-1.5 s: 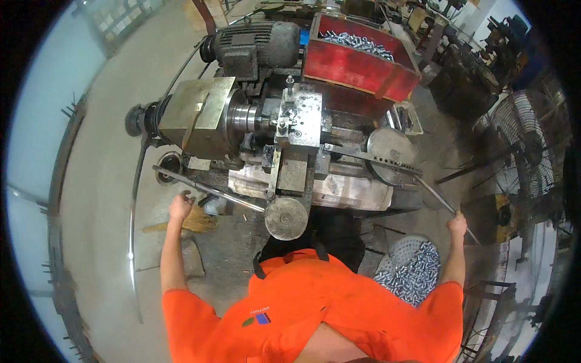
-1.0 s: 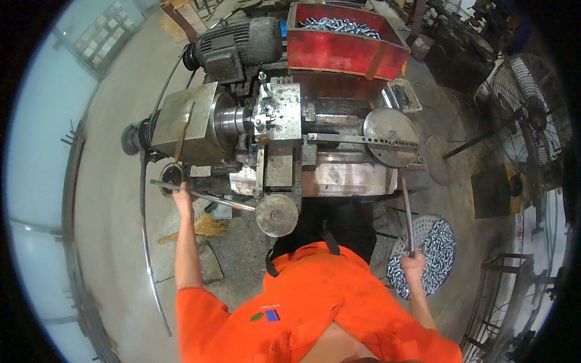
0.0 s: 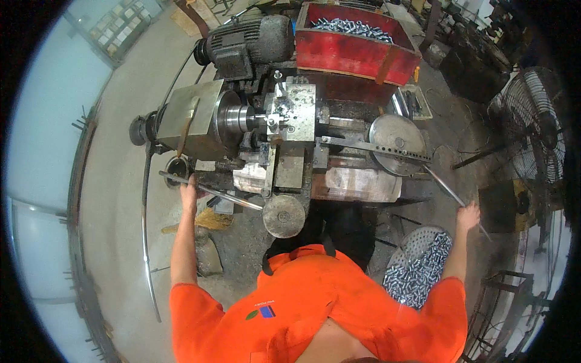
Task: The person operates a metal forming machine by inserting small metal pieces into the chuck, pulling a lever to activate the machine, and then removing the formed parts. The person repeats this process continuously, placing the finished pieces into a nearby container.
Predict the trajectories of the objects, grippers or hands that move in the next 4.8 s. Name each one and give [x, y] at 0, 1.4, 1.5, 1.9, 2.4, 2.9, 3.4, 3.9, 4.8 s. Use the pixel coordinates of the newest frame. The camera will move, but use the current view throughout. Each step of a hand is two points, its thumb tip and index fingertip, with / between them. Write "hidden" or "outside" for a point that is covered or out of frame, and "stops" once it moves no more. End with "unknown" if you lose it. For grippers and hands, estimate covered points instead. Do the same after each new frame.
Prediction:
long curved steel clamp lever: [145, 200] [145, 200] [145, 200] [142, 216] [151, 208] [155, 192] [160, 213] stops
left hand: [191, 175]/[193, 177] [207, 206]/[202, 208] [177, 204]/[176, 205] [144, 237]/[140, 238] [162, 238]/[156, 241] [170, 227]/[161, 230] [233, 181]/[231, 176] [229, 173]/[226, 174] [290, 176]/[291, 176]
right hand: [460, 210]/[472, 200] [348, 150]/[344, 133] [306, 133]/[299, 117] [262, 130]/[263, 126] [260, 131]/[262, 126] [317, 59]/[311, 37] [417, 222]/[421, 212] [407, 260]/[408, 259] [370, 229]/[366, 212]

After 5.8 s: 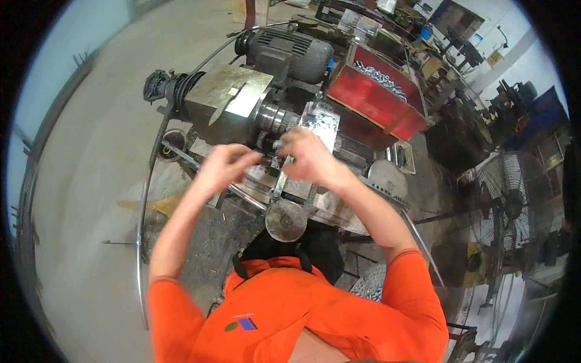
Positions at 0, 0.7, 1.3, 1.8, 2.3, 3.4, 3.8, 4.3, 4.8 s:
steel feed lever on large disc: [423, 245] [423, 245] [423, 245] [428, 254] [394, 259] [421, 243] [426, 250] stops
short steel lever on small disc: [192, 162] [192, 162] [192, 162] [192, 162] [223, 173] [217, 174] stops
long curved steel clamp lever: [143, 204] [146, 189] [126, 154] [132, 163] stops
small shiny metal piece: [278, 145] [292, 121] [298, 125] [281, 125] stops
left hand: [252, 158]/[250, 162] [147, 221]/[141, 220] [117, 178]/[113, 171] [191, 193]/[193, 186] [180, 150]/[179, 154] [187, 151]/[189, 160] [205, 192]/[193, 189] [204, 198]/[196, 192] [121, 171]/[116, 168]
right hand: [292, 167]/[287, 156] [289, 130]/[292, 128] [303, 140]/[300, 130] [406, 233]/[410, 222] [391, 285]/[396, 283] [420, 255]/[432, 248] [358, 278]/[371, 266] [370, 246]/[373, 233] [285, 134]/[288, 128]

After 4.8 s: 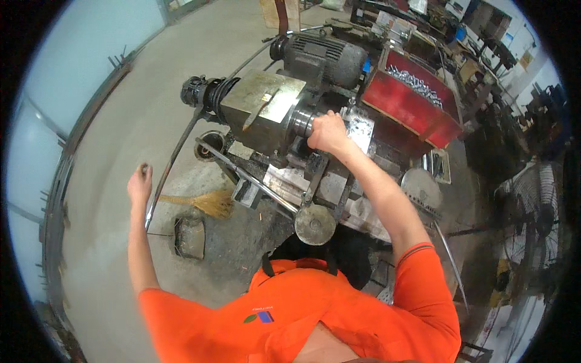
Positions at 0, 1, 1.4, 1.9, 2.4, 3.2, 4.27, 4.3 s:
long curved steel clamp lever: [167, 171] [180, 157] [175, 151] [177, 152] [186, 194] [186, 194] [158, 167] [159, 166]
small shiny metal piece: hidden hidden hidden hidden [373, 220] [315, 154] [327, 131] [327, 131]
left hand: [158, 170]/[154, 168] [179, 176]/[180, 172] [174, 173]/[177, 170] [178, 177]/[178, 174] [325, 180]/[324, 184] [291, 173]/[289, 167] [143, 197]/[141, 196] [143, 195]/[141, 194]
right hand: [318, 140]/[320, 133] [443, 215]/[446, 201] [397, 307]/[400, 306] [396, 300]/[399, 298] [382, 243]/[381, 231] [329, 175]/[321, 163] [323, 140]/[320, 138] [324, 140]/[321, 137]

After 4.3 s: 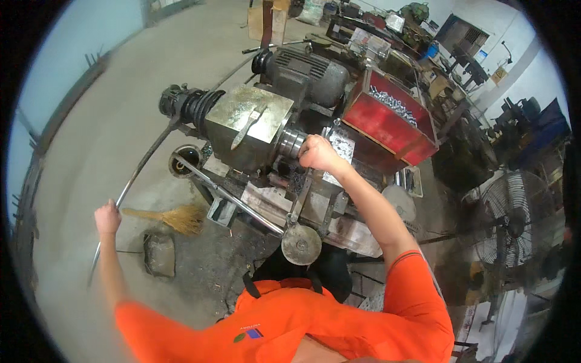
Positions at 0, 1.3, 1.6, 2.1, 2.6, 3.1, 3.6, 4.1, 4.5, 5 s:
steel feed lever on large disc: hidden [392, 279] [385, 282] [415, 268] [433, 266] stops
long curved steel clamp lever: [131, 180] [145, 175] [145, 175] [145, 175] [145, 175] [145, 175] [145, 175] [161, 184] [162, 168] [144, 163]
sliding steel tool block: [340, 150] [326, 155] [339, 158] [328, 156] [335, 155] stops
small shiny metal piece: [304, 148] hidden hidden [288, 148] [288, 148] [288, 148] [281, 144] [325, 130] hidden hidden
left hand: [114, 211]/[112, 209] [199, 172]/[197, 178] [201, 172]/[199, 174] [204, 172]/[202, 181] [214, 209]/[202, 206] [214, 217]/[204, 211] [127, 185]/[123, 185] [163, 222]/[157, 223] [159, 195]/[159, 194] [138, 184]/[144, 183]
right hand: [305, 159]/[302, 156] [380, 308]/[386, 304] [367, 310]/[371, 303] [417, 288]/[426, 283] [375, 287]/[384, 275] [389, 254]/[391, 243] [295, 161]/[297, 154] [339, 144]/[341, 137] [423, 205]/[428, 190] [380, 314]/[381, 314]

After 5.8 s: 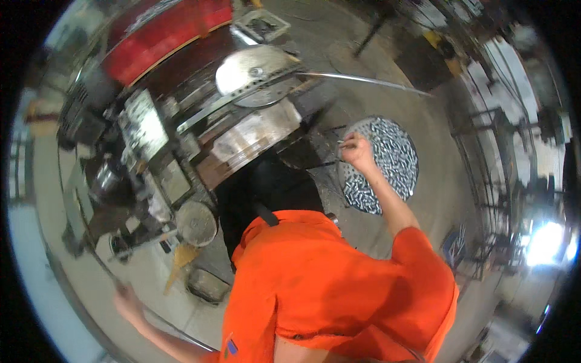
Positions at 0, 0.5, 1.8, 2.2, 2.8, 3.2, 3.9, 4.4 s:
steel feed lever on large disc: [368, 80] [368, 80] [368, 80] [368, 80] [368, 80] [375, 85] [338, 140] [330, 143]
long curved steel clamp lever: [109, 274] [135, 297] [135, 297] [139, 290] [113, 288] [119, 287] stops
small shiny metal piece: [343, 143] [217, 178] [139, 135] [143, 124] [139, 136] [133, 151] stops
left hand: [127, 280]/[120, 276] [184, 195]/[206, 204] [157, 313]/[151, 310] [167, 309]/[164, 310] [126, 293]/[121, 296] [168, 244]/[163, 241] [129, 239]/[132, 238] [129, 241]/[135, 243]
right hand: [347, 154]/[343, 149] [228, 214]/[200, 204] [136, 158]/[135, 151] [136, 156]/[132, 151] [138, 160]/[126, 155] [315, 91]/[305, 74] [354, 175]/[356, 168] [347, 181]/[347, 170]

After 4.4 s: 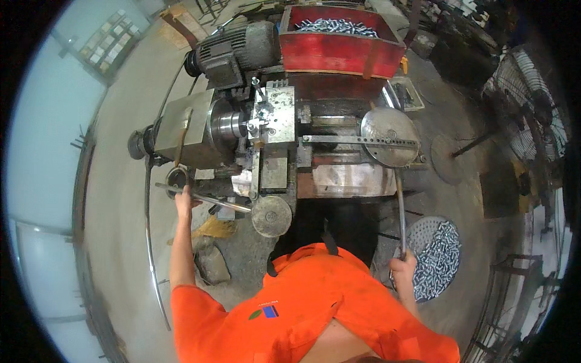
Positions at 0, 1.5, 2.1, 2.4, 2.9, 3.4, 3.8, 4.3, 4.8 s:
steel feed lever on large disc: [402, 221] [458, 195] stops
long curved steel clamp lever: [147, 211] [147, 211] [152, 211] [152, 208] [161, 207] [164, 205] [149, 194] [151, 201] [156, 191]
small shiny metal piece: [249, 124] [249, 124] [238, 125] [251, 122] [272, 67] hidden hidden hidden hidden
left hand: [187, 185]/[190, 191] [222, 218]/[216, 215] [162, 233]/[156, 240] [159, 234]/[155, 239] [174, 236]/[164, 239] [170, 235]/[161, 231] [161, 214]/[160, 214] [160, 216]/[159, 218] [187, 203]/[182, 191]
right hand: [396, 259]/[401, 250] [365, 163]/[362, 145] [244, 137]/[246, 130] [250, 134]/[253, 127] [270, 86]/[271, 73] [351, 198]/[348, 182] [406, 253]/[409, 252] [427, 235]/[430, 236] [402, 231]/[400, 217]

